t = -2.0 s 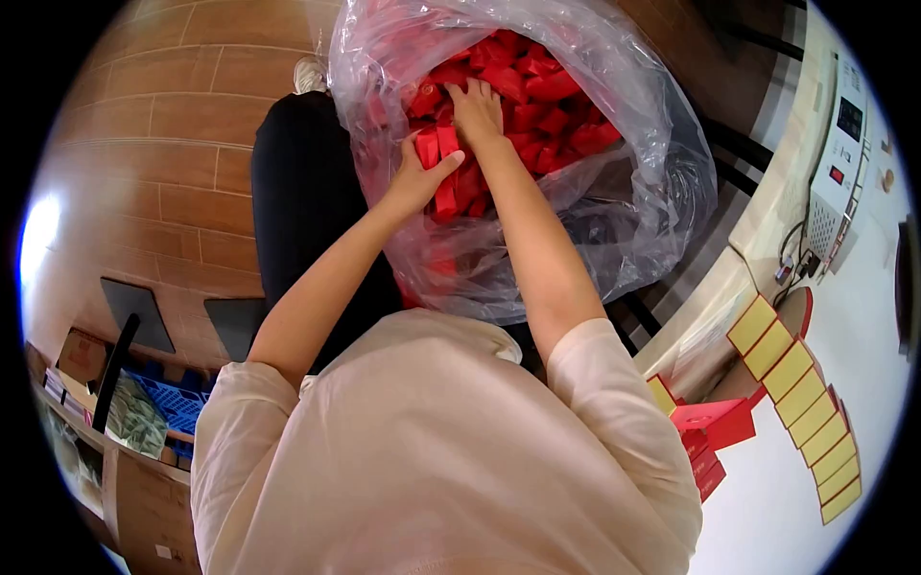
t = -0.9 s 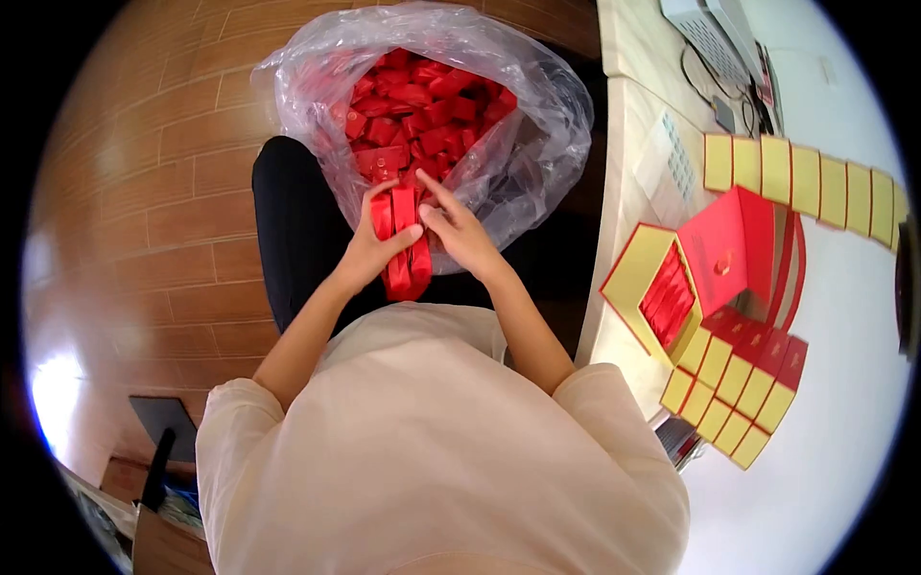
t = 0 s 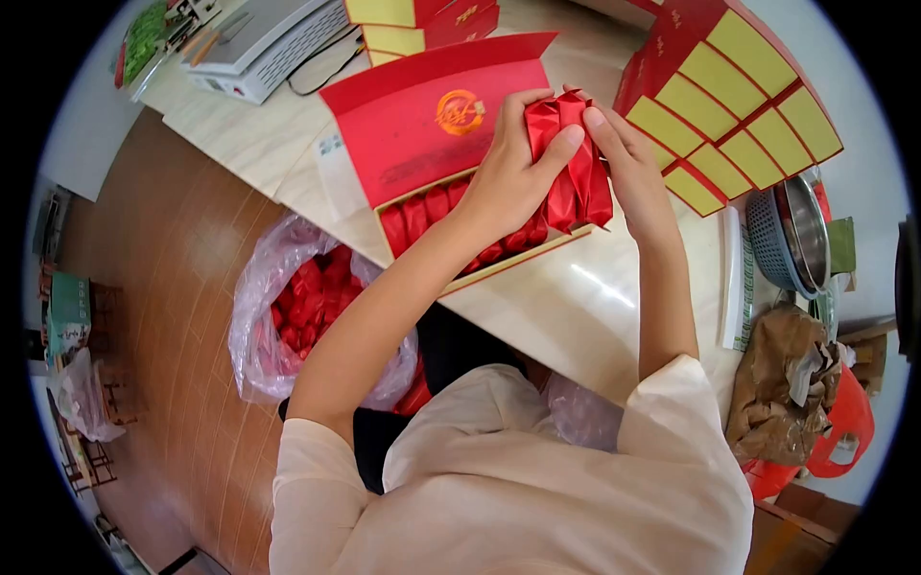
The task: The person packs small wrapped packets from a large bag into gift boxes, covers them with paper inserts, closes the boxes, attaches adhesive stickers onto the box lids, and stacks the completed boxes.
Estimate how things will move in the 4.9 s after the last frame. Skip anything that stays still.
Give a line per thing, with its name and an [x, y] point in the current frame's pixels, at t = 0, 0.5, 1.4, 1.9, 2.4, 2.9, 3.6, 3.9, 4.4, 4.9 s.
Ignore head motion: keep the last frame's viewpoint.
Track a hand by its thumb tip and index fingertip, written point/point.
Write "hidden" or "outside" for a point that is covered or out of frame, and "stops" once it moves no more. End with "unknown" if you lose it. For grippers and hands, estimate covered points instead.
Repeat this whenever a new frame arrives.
bunch of red wrapped packets: [567, 161] [565, 197] [538, 204] [533, 204] [533, 204] hidden hidden hidden hidden hidden
bunch of red wrapped packets: hidden hidden hidden hidden hidden hidden hidden hidden [303, 337] [304, 367]
left hand: [576, 133]/[545, 97] [561, 152]/[532, 145] [500, 239]/[504, 192] [448, 242]/[419, 181] [420, 245]/[391, 195] [303, 359]/[301, 351] [299, 365]/[303, 359] [300, 364]/[306, 358] [290, 354]/[291, 352] [286, 354]/[294, 343]
right hand: [592, 109]/[567, 98] [574, 127]/[557, 139] [527, 191]/[549, 142] [528, 166]/[558, 151] [489, 179]/[529, 152] [260, 325]/[253, 304] [284, 283]/[306, 255] [284, 283]/[288, 270] [292, 325]/[298, 333] [322, 380]/[309, 365]

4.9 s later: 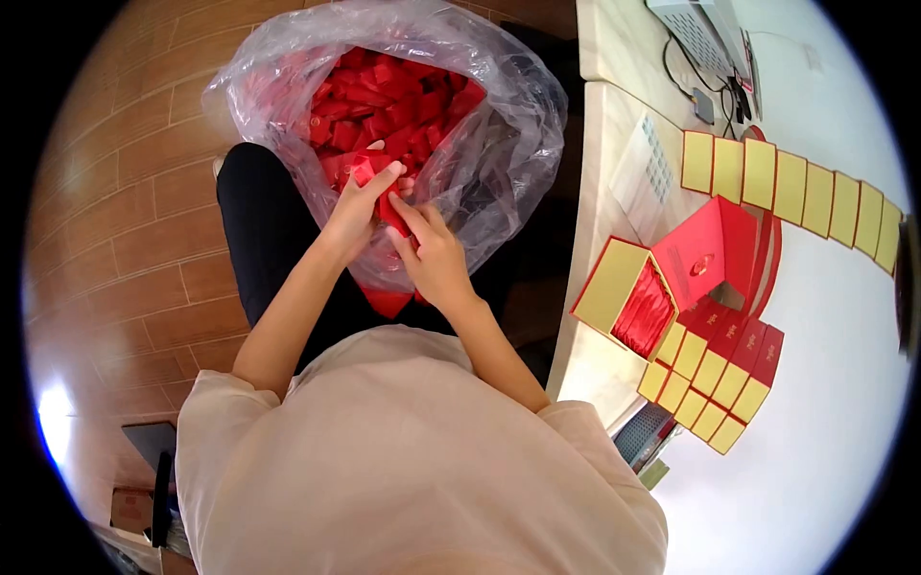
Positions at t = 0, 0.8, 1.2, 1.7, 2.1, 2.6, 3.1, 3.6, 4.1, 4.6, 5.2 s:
bunch of red wrapped packets: [381, 191] [472, 265] [520, 251] [705, 377] [697, 355] [697, 339] [675, 337] [667, 332] [655, 320] [662, 334] [662, 334]
left hand: [388, 158]/[385, 144] [513, 268]/[484, 222] [567, 243]/[577, 212] [686, 400]/[717, 353] [668, 331]/[673, 334] [665, 334]/[668, 329] [667, 328]/[668, 323] [669, 326]/[670, 320] [695, 313]/[706, 304] [653, 340]/[676, 317] unknown
right hand: [394, 234]/[395, 201] [557, 238]/[511, 200] [647, 322]/[645, 276] [711, 373]/[739, 384] [702, 351]/[733, 356] [697, 336]/[731, 337] [678, 338]/[699, 329] [675, 332]/[690, 322] [680, 305]/[698, 304] [671, 400]/[677, 399] [591, 492]/[587, 486]

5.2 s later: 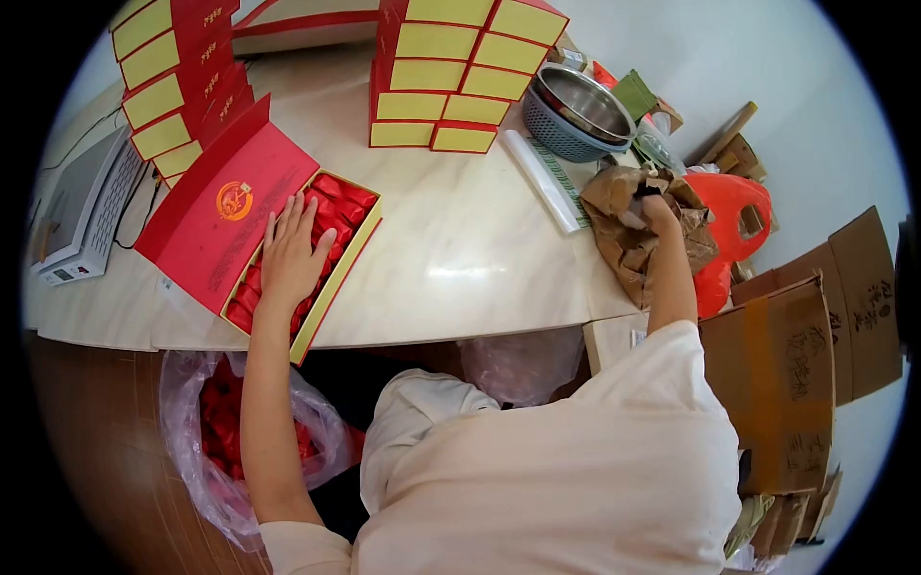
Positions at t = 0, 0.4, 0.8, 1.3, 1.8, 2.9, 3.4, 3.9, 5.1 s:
translucent paper insert with red logo: hidden hidden hidden hidden hidden [686, 171] [620, 129] [502, 218] [451, 106]
translucent paper insert with red logo: hidden hidden hidden hidden hidden [687, 174] [622, 131] [504, 229] [493, 228]
right hand: [637, 198]/[629, 202] [632, 192]/[629, 198] [624, 196]/[623, 201] [619, 193]/[619, 198] [621, 198]/[623, 203] [720, 173]/[720, 173] [689, 122]/[684, 117] [467, 255]/[469, 227] [573, 87]/[563, 85]

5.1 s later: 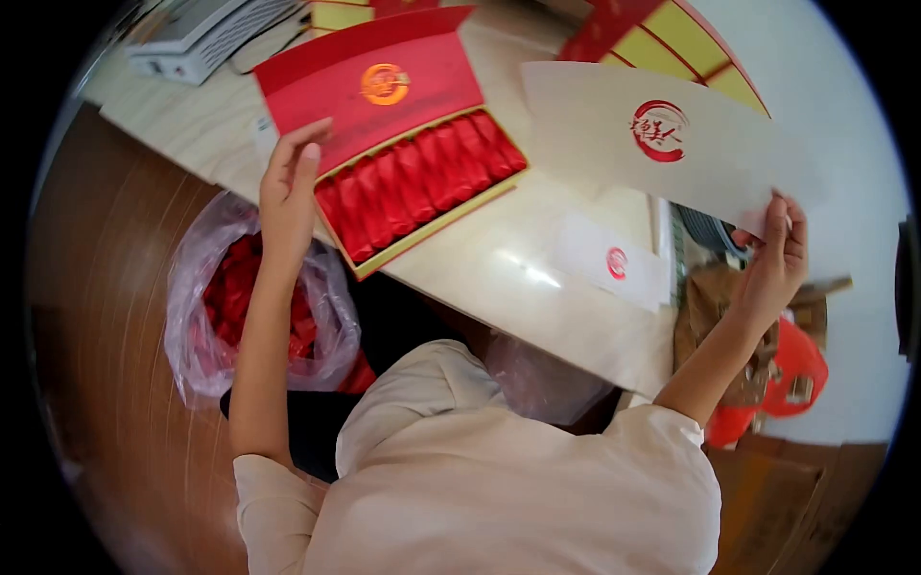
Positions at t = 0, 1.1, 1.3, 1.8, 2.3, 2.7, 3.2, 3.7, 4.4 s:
red gift box with hinged lid: [412, 172] [412, 172] [412, 172] [412, 172] [431, 190] [415, 186] [396, 187] stops
translucent paper insert with red logo: [662, 137] [419, 179] [419, 179] [423, 178] hidden hidden hidden hidden hidden
left hand: [316, 146]/[330, 125] [319, 193]/[304, 173] [318, 192]/[306, 173] [318, 173]/[311, 157] [366, 180]/[377, 160] [418, 245]/[401, 167] [289, 145]/[268, 125] [299, 132]/[268, 115] [298, 128]/[277, 107]
right hand: [773, 199]/[764, 190] [512, 138]/[516, 137] [518, 137]/[527, 131] [509, 134]/[519, 135] [614, 93]/[587, 94] [548, 95]/[527, 103] [313, 101]/[308, 87] [297, 126]/[303, 100] [292, 123]/[299, 105]

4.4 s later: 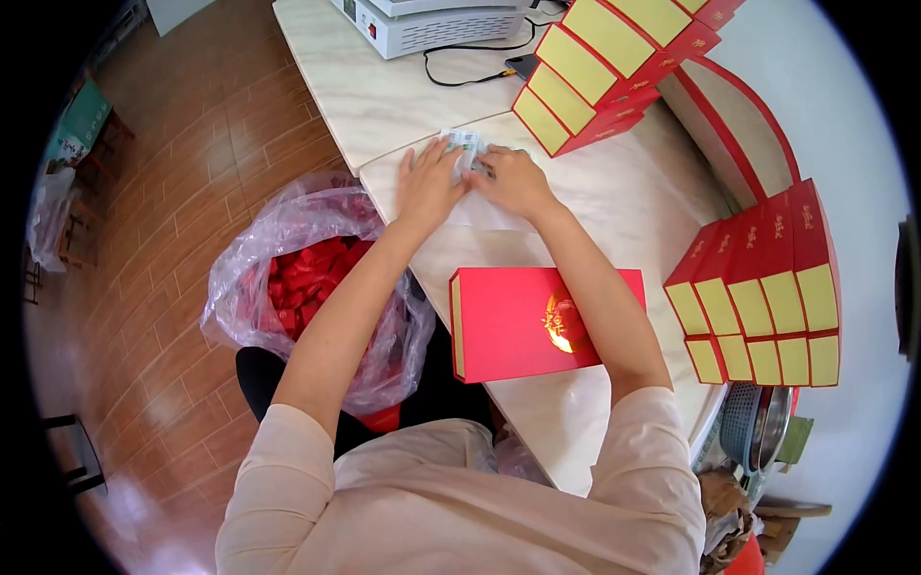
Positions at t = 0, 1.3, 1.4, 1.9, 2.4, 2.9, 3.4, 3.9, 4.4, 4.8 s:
small QR code sticker: [472, 168] [514, 156] [501, 161] [421, 231] [492, 291] [478, 290] stops
left hand: [468, 184]/[458, 148] [465, 189]/[447, 148] [459, 185]/[445, 153] [402, 229]/[416, 228] [452, 269]/[459, 264] [446, 289]/[458, 281] [446, 288]/[458, 280] [446, 289]/[458, 279] [458, 289]/[463, 279] [450, 279]/[463, 276]
right hand: [468, 178]/[479, 161] [511, 155]/[518, 155] [502, 157]/[509, 157] [429, 211]/[440, 203] [504, 276]/[499, 268] [492, 283]/[492, 275] stops

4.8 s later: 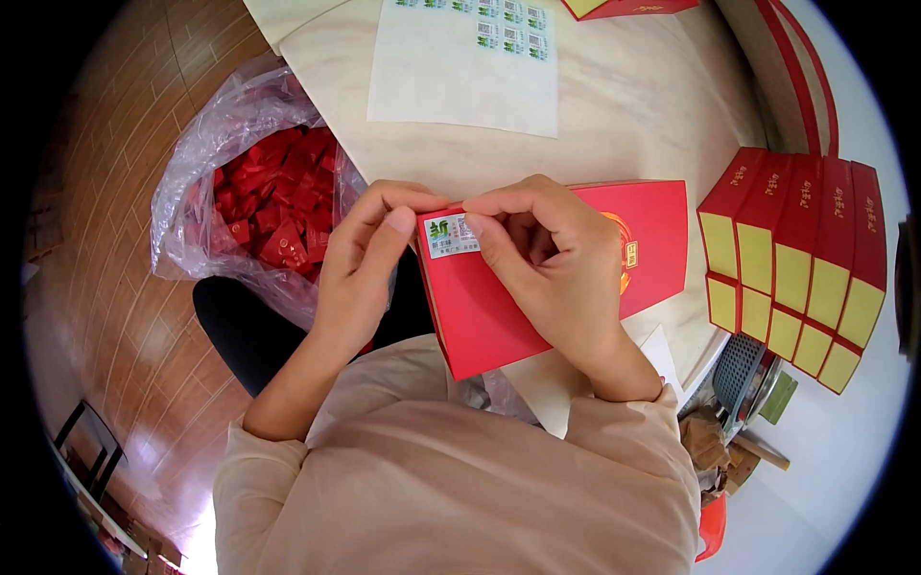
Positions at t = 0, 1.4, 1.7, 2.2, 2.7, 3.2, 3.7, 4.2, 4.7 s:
red gift box with hinged lid: [551, 275] [551, 275] [551, 275] [559, 290] [556, 290] [623, 307] [614, 322] stops
small QR code sticker: [455, 234] [458, 239] [461, 239] [455, 252] [471, 288] hidden hidden hidden hidden
left hand: [415, 213]/[438, 203] [498, 249]/[476, 208] [488, 215]/[482, 206] [404, 278]/[409, 231] [412, 332]/[417, 277] [511, 407]/[524, 338] [521, 371]/[544, 321] [521, 372]/[539, 320] [521, 373]/[537, 322]
right hand: [479, 221]/[479, 210] [545, 175]/[544, 170] [540, 177]/[544, 179] [495, 257]/[509, 228] [478, 362]/[534, 384] [738, 343]/[721, 305] [698, 421]/[700, 416] [663, 420]/[664, 424] [664, 419]/[665, 425]

